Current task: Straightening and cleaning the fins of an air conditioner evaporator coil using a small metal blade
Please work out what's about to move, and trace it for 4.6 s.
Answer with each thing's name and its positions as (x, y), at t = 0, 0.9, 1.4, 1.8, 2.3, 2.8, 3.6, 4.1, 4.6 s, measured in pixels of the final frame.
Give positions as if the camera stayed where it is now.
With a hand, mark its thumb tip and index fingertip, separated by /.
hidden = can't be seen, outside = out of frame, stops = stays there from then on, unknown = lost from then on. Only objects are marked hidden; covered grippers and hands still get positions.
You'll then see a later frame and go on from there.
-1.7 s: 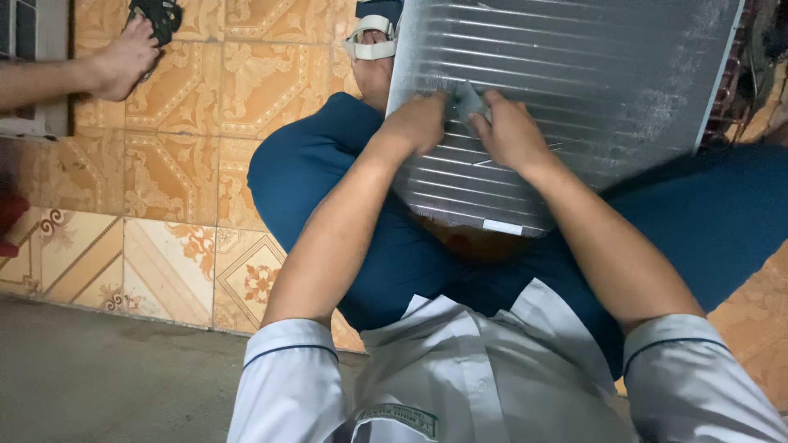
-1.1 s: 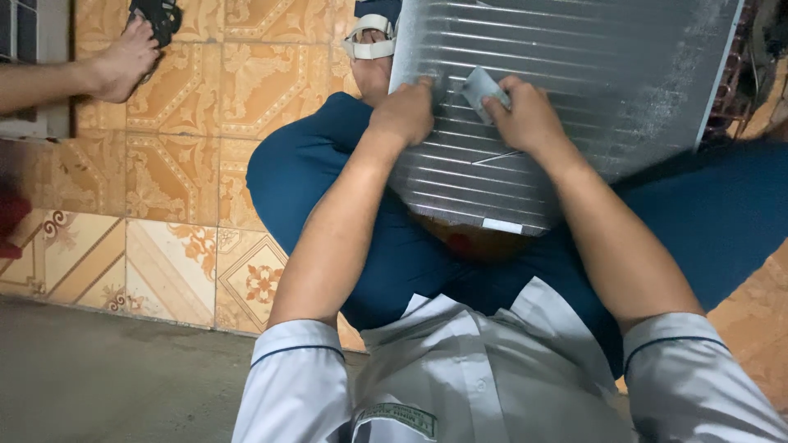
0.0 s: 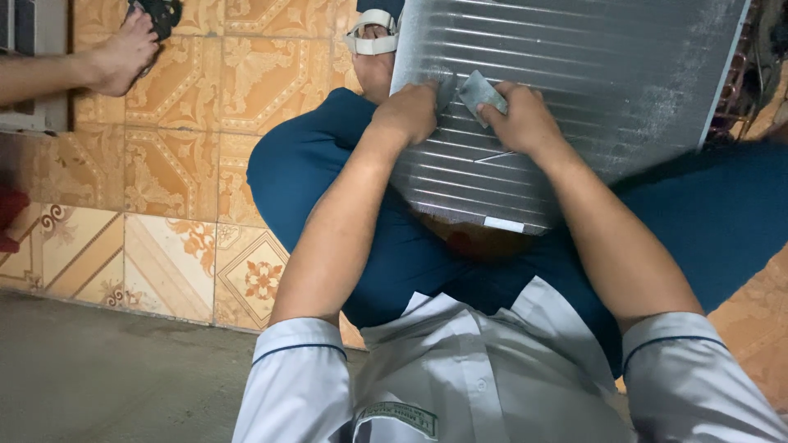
small dark metal blade: (446, 91) (448, 93) (448, 96) (449, 97) (449, 78) (442, 90) (432, 69) (435, 73) (436, 81)
left hand: (420, 113)/(432, 92) (416, 130)/(434, 95) (430, 116)/(429, 102) (434, 120)/(435, 102) (430, 101)/(437, 84) (428, 119)/(428, 100) (416, 104)/(415, 81) (412, 109)/(419, 74) (412, 108)/(423, 82)
right hand: (485, 109)/(493, 97) (483, 108)/(490, 98) (479, 114)/(491, 107) (477, 118)/(479, 110) (482, 102)/(481, 93) (484, 111)/(486, 103) (500, 118)/(493, 83) (500, 113)/(494, 97) (497, 104)/(503, 99)

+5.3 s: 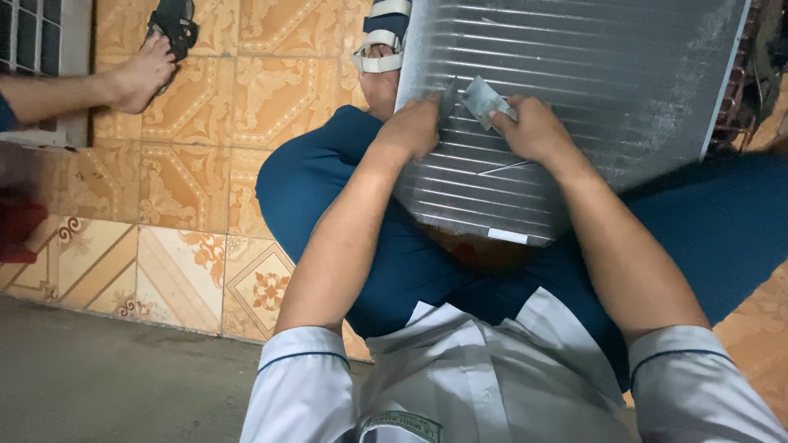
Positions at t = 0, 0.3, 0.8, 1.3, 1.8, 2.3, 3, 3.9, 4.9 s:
light grey flat metal blade: (488, 103) (486, 103) (490, 104) (495, 104) (498, 104) (502, 97) (507, 99) (499, 100) (496, 101)
left hand: (430, 125)/(435, 111) (433, 122)/(437, 107) (433, 125)/(437, 103) (433, 124)/(437, 102) (434, 123)/(438, 102) (433, 126)/(437, 104) (434, 127)/(448, 101) stops
right hand: (494, 118)/(504, 113) (491, 117)/(500, 112) (494, 117)/(505, 117) (497, 116)/(513, 114) (502, 115)/(520, 115) (505, 110)/(518, 118) (510, 128)/(519, 103) (508, 131)/(507, 88) (508, 128)/(507, 84)

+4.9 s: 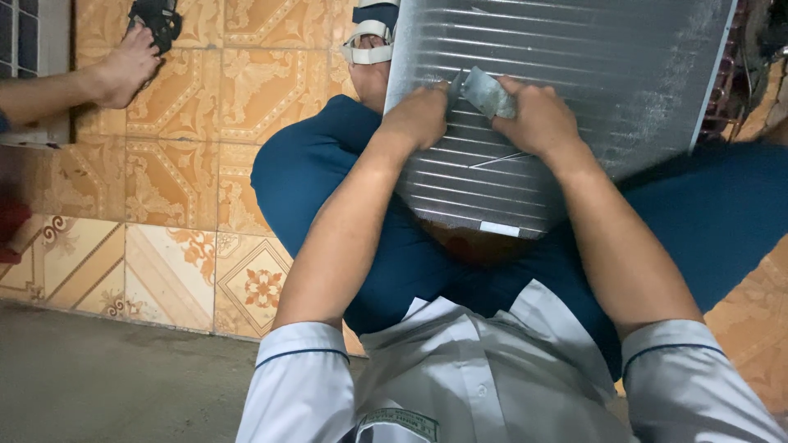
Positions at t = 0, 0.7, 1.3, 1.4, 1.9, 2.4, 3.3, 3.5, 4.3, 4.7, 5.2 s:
small dark metal blade: (454, 89) (458, 98) (428, 92) (429, 92) (431, 94) (440, 96) (445, 101) (445, 103) (444, 101) (445, 97) (447, 103)
light grey flat metal blade: (490, 96) (487, 100) (491, 92) (488, 94) (485, 100) (485, 100) (486, 100) (487, 102) (486, 102) (522, 110) (557, 118)
left hand: (433, 120)/(444, 95) (447, 115)/(454, 89) (405, 118)/(415, 92) (405, 117)/(415, 88) (411, 117)/(416, 92) (428, 114)/(432, 102) (434, 116)/(431, 106) (433, 117)/(432, 109) (431, 120)/(435, 103) (429, 118)/(432, 94) (421, 132)/(436, 91)
right hand: (503, 123)/(501, 78) (495, 129)/(492, 84) (504, 125)/(502, 76) (501, 126)/(493, 78) (495, 127)/(503, 96) (492, 126)/(508, 103) (492, 127)/(507, 100) (489, 126)/(504, 100) (491, 126)/(505, 102) (533, 133)/(544, 101) (580, 144)/(585, 117)

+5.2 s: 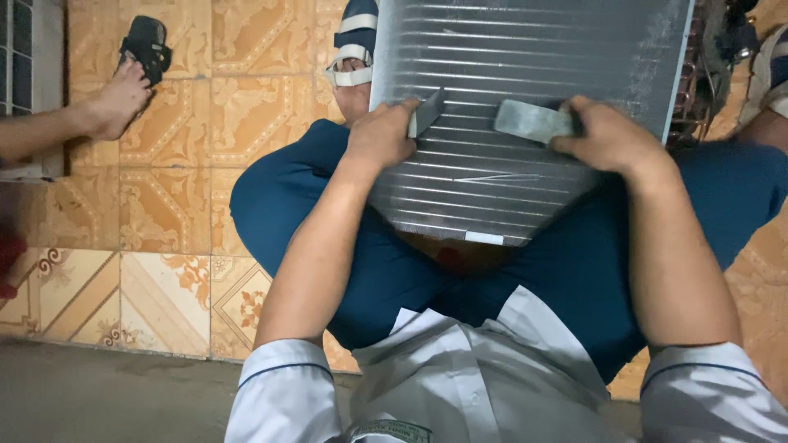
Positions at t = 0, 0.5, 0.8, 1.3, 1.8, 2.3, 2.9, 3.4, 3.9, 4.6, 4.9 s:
light grey flat metal blade: (534, 122) (532, 105) (524, 112) (543, 120) stops
thin metal tweezers: (499, 178) (499, 178) (499, 178) (499, 178) (689, 42) (670, 47) (684, 41) (674, 43) (683, 37) (675, 45) (670, 45)
right hand: (559, 146)/(563, 120) (550, 130)/(567, 101) (533, 140)/(546, 110) (497, 182)/(505, 180) (649, 75)/(664, 70) (633, 73)/(644, 70) (644, 62)/(660, 61) (636, 69)/(647, 60) (644, 63)/(650, 51) (641, 63)/(652, 54) (633, 70)/(644, 57)

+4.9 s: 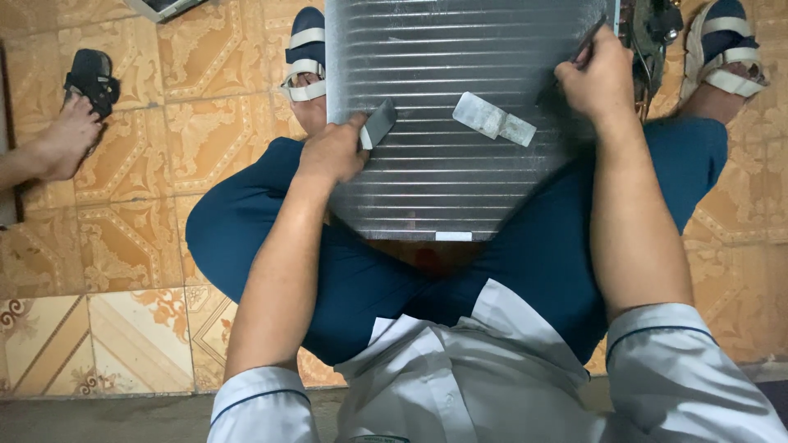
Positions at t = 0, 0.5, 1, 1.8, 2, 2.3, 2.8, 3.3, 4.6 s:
thin metal tweezers: (587, 43) (589, 45) (597, 36) (587, 37) (589, 39) (595, 37) (598, 32) (598, 31) (573, 57)
right hand: (571, 66)/(578, 53) (572, 63)/(579, 52) (579, 55)/(587, 45) (574, 62)/(586, 61) (573, 62)/(581, 53) (578, 56)/(587, 50) (579, 51)/(593, 45) (581, 52)/(588, 41) (558, 77)/(554, 65)

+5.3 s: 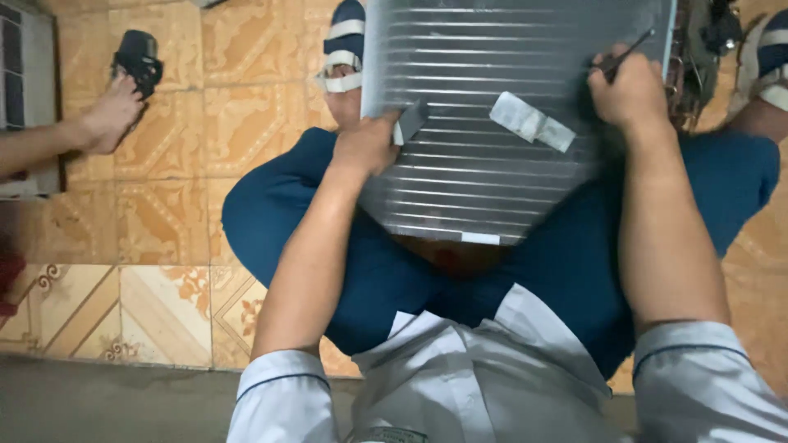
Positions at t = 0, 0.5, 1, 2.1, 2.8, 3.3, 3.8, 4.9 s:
small dark metal blade: (410, 123) (395, 116) (398, 118) stops
thin metal tweezers: (625, 54) (630, 55) (616, 61) (634, 52) (620, 60) (614, 64) (627, 57) (601, 95)
left hand: (388, 147)/(396, 115) (376, 139)/(378, 112) (378, 142)/(381, 115) stops
right hand: (598, 76)/(604, 65) (605, 79)/(609, 64) (597, 84)/(603, 65) (608, 76)/(610, 53) (597, 89)/(599, 55) (594, 89)/(594, 52) (601, 78)/(609, 55) (587, 80)/(610, 105)

